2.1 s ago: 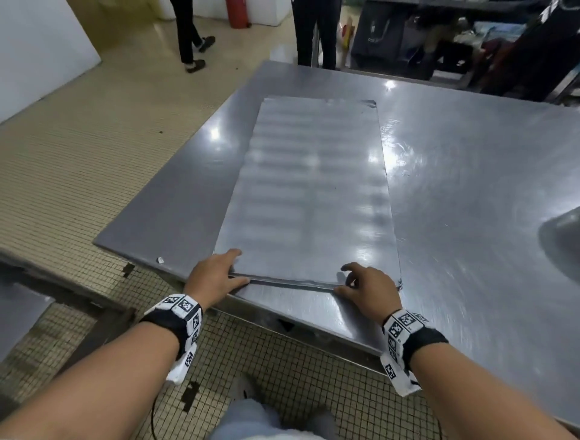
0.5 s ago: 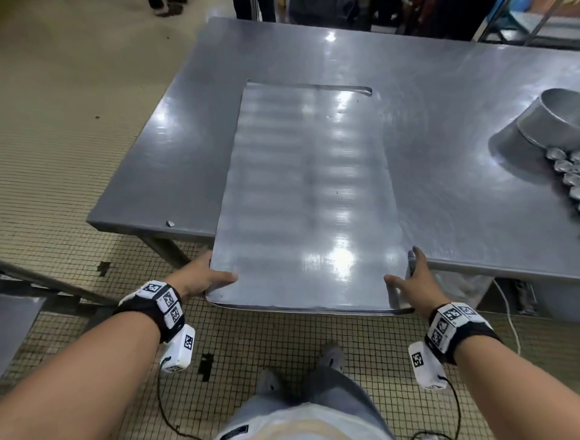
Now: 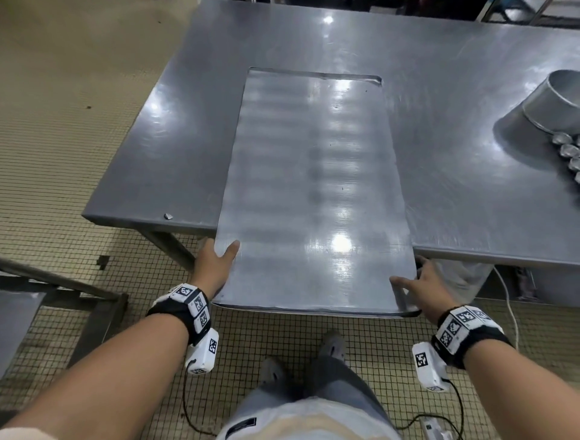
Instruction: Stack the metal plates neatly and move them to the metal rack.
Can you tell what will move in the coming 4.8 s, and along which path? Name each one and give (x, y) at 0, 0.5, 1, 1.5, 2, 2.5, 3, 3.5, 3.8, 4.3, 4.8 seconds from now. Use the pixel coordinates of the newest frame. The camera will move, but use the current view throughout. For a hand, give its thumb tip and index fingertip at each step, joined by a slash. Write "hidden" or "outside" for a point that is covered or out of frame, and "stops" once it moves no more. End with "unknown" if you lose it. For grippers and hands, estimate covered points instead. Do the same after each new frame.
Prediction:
stack of flat metal plates: (315, 185) (320, 186) (354, 196) (361, 199) (371, 202) (364, 179) (227, 71) hidden hidden hidden outside
left hand: (238, 240)/(225, 243) (249, 249)/(237, 252) (282, 249)/(261, 237) (289, 249)/(272, 249) (290, 244)/(278, 251) (271, 229)/(258, 242) (78, 222)/(57, 262) unknown
right hand: (391, 281)/(409, 261) (409, 242)/(412, 255) (439, 263)/(443, 262) (453, 266)/(451, 264) (466, 248)/(467, 254) (471, 193)/(470, 202) (381, 91)/(378, 101) outside outside (10, 208)/(74, 200) outside/(1, 220)

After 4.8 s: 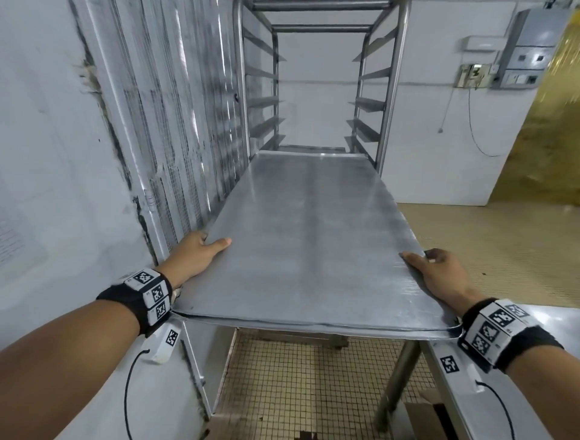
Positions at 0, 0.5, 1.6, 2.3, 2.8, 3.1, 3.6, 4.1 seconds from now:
stack of flat metal plates: (314, 234) (306, 214) (309, 179) (303, 171) (304, 163) (308, 157) (311, 147) (311, 144)
left hand: (231, 238)/(225, 246) (241, 219)/(233, 225) (261, 189)/(249, 176) (251, 202)/(251, 195) (261, 188)/(256, 191) (268, 180)/(263, 183) (281, 165)/(272, 171) (281, 158)/(273, 165)
right hand: (403, 251)/(413, 266) (373, 231)/(387, 240) (365, 188)/(373, 201) (340, 210)/(349, 202) (343, 196)/(345, 197) (342, 185)/(345, 187) (342, 171)/(345, 171) (338, 164)/(341, 167)

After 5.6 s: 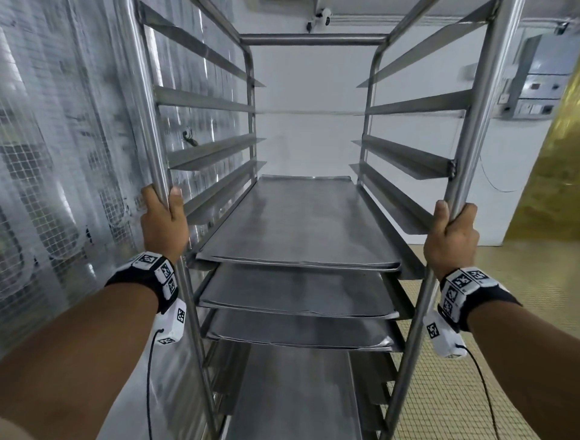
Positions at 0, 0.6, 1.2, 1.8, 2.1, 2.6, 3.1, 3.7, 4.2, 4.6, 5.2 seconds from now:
stack of flat metal plates: (303, 220) (302, 197) (304, 183) (300, 174) (291, 170) (282, 164) (287, 159) (289, 152) (288, 148) (291, 146) (295, 143)
tall metal tray rack: (306, 222) (308, 202) (305, 192) (300, 181) (295, 178) (289, 172) (292, 166) (293, 160) (293, 156) (295, 153) (298, 150)
left hand: (172, 187)/(159, 191) (206, 172)/(194, 175) (225, 163)/(213, 166) (230, 157)/(221, 160) (229, 155)/(221, 158) (228, 150)/(221, 152) (238, 145)/(232, 148) (249, 142)/(243, 144) (254, 140)/(249, 141) (259, 138)/(255, 140) (266, 137)/(261, 139)
right hand: (446, 204)/(454, 217) (415, 184)/(424, 196) (394, 172)/(401, 182) (375, 163)/(380, 173) (364, 160)/(369, 170) (346, 157)/(351, 165) (340, 151)/(345, 159) (335, 146)/(339, 151) (330, 143)/(334, 148) stops

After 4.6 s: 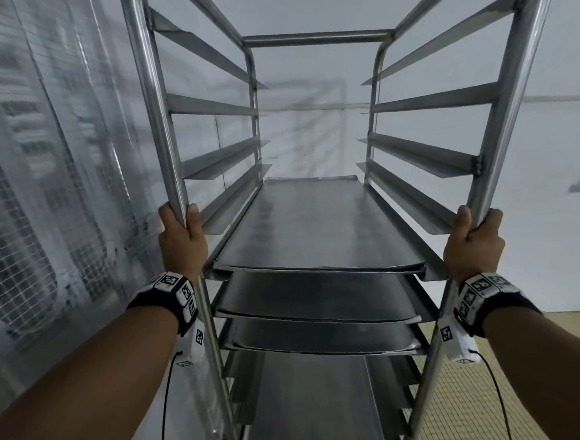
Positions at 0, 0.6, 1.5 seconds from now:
stack of flat metal plates: (315, 223) (318, 193) (319, 185)
tall metal tray rack: (320, 224) (322, 192) (324, 188)
left hand: (190, 205)/(179, 209) (228, 184)/(215, 189) (244, 175)/(231, 181)
right hand: (470, 209)/(480, 222) (425, 182)/(433, 192) (415, 173)/(424, 184)

